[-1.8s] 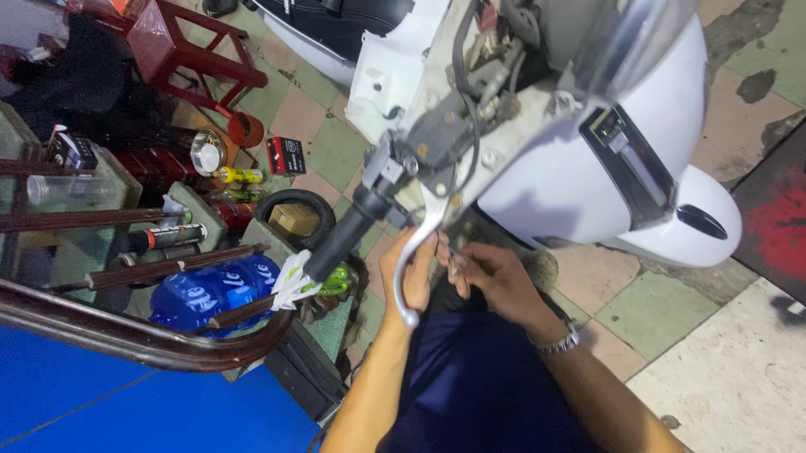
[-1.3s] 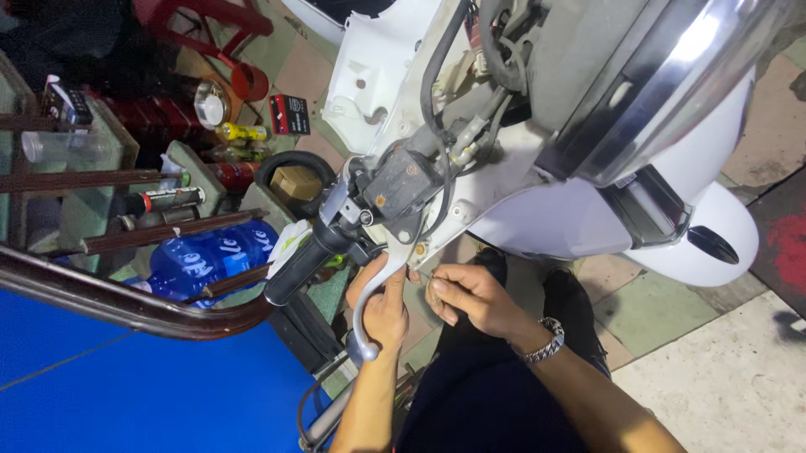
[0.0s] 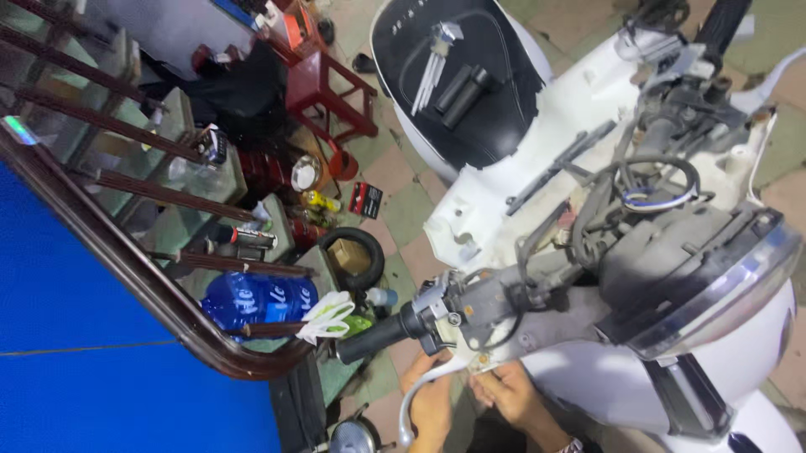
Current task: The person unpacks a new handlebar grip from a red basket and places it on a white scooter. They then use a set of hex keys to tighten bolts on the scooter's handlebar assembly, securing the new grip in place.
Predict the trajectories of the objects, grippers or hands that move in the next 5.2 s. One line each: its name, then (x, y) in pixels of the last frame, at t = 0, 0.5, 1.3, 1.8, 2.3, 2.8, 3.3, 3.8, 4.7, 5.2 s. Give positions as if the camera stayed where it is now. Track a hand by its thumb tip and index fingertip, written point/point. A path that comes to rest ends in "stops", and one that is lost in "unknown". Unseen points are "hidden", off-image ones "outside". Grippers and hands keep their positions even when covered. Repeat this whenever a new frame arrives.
black throttle grip: (375, 338) (375, 338) (375, 338) (375, 338) (375, 338) (375, 338) (375, 338) (375, 338) (388, 324) (376, 329)
left hand: (454, 361)/(451, 351) (487, 385)/(478, 375) (474, 371)/(479, 369) (492, 357)/(498, 346) (453, 363)/(460, 362) (493, 361)/(493, 364) (482, 357)/(490, 356) (339, 322)/(349, 316) (393, 339)/(389, 311) (361, 347)/(356, 312)
right hand: (474, 369)/(471, 380) (480, 373)/(474, 362) (501, 372)/(495, 360) (488, 368)/(484, 353) (463, 366)/(462, 354) (466, 364)/(462, 352) (463, 360)/(462, 351) (457, 358)/(453, 343) stops

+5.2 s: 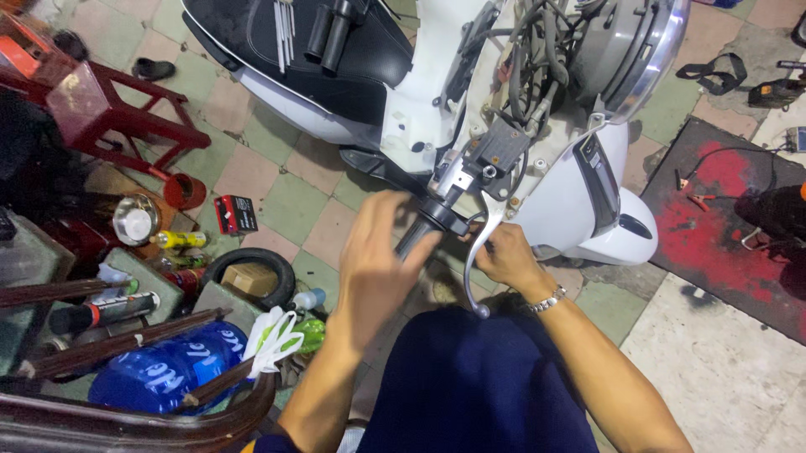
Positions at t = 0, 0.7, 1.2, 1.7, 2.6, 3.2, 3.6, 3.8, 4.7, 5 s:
black throttle grip: (417, 234) (410, 253) (410, 253) (415, 233) (411, 236) (411, 243) (410, 241) (415, 234) (418, 261) (418, 261)
white wiring connector: hidden hidden hidden hidden hidden hidden hidden hidden (503, 63) (490, 78)
left hand: (429, 242)/(406, 214) (466, 241)/(471, 232) (413, 234)/(421, 229) (451, 220)/(433, 205) (455, 229)/(433, 219) (443, 236)/(425, 221) (441, 239)/(420, 223) (450, 233)/(427, 203) (493, 73)/(500, 54) (482, 77)/(492, 64)
right hand: (475, 242)/(467, 234) (476, 240)/(474, 230) (460, 236)/(472, 236) (468, 243)/(464, 238) (471, 231)/(457, 224) (463, 240)/(462, 244) (477, 233)/(457, 226) (494, 226)/(470, 225) (489, 104)/(500, 68) (492, 87)/(510, 83)

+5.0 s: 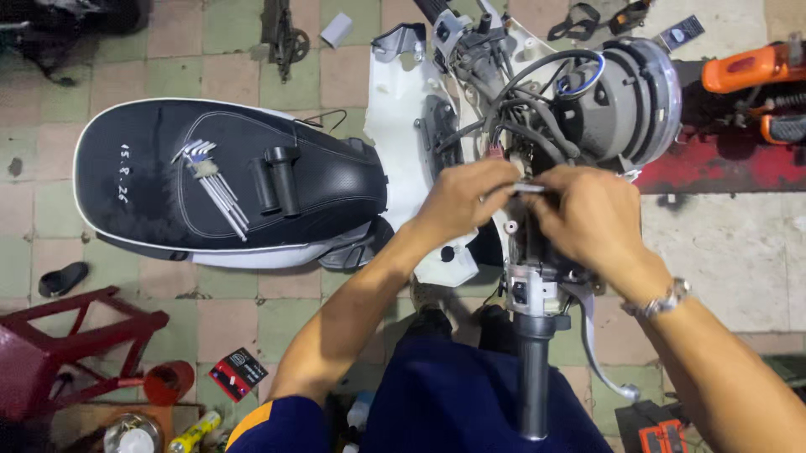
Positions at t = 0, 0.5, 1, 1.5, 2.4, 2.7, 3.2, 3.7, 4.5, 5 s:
single silver hex key: (528, 187) (530, 183) (517, 172) (518, 173) (517, 181) (518, 183) (527, 187) hidden hidden hidden
white wiring connector: (516, 186) (508, 178) (501, 170) (506, 171) (506, 178) (506, 180) (508, 177) (498, 161) hidden hidden
left hand: (507, 188)/(511, 173) (485, 181)/(513, 159) (502, 187)/(506, 157) (497, 186)/(496, 162) (500, 176)/(496, 162) (493, 184)/(496, 167) (503, 189)/(499, 164) (493, 165)/(501, 155) (482, 169)/(494, 161) (482, 173)/(497, 161)
right hand: (528, 196)/(539, 182) (530, 190)/(530, 181) (528, 181)/(543, 178) (516, 185)/(534, 181) (513, 188)/(527, 179) (515, 188)/(528, 184) (519, 188)/(531, 186) (506, 183)/(506, 158) (500, 181)/(512, 164) (513, 189)/(521, 165)

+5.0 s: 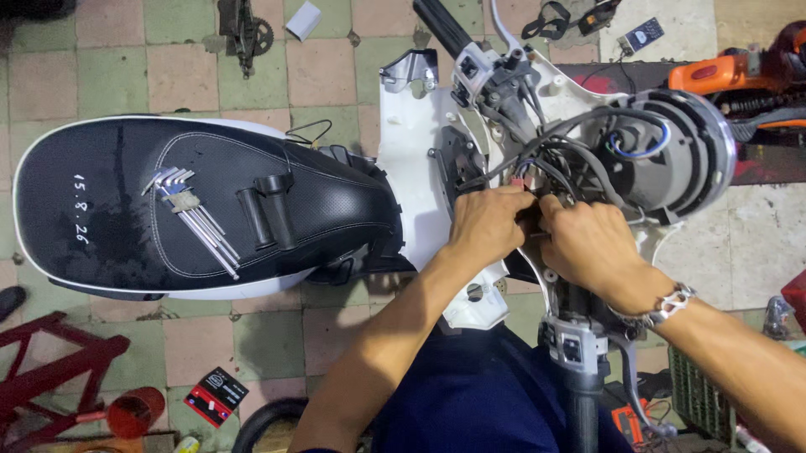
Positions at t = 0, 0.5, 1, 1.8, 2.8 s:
left hand: (510, 221)/(525, 208) (519, 219)/(533, 206) (526, 215)/(532, 207) (513, 210)/(514, 211) (513, 207)/(522, 202)
right hand: (545, 239)/(553, 215) (546, 233)/(554, 219) (548, 233)/(564, 223) (537, 225)/(565, 238) (533, 208)/(566, 227)

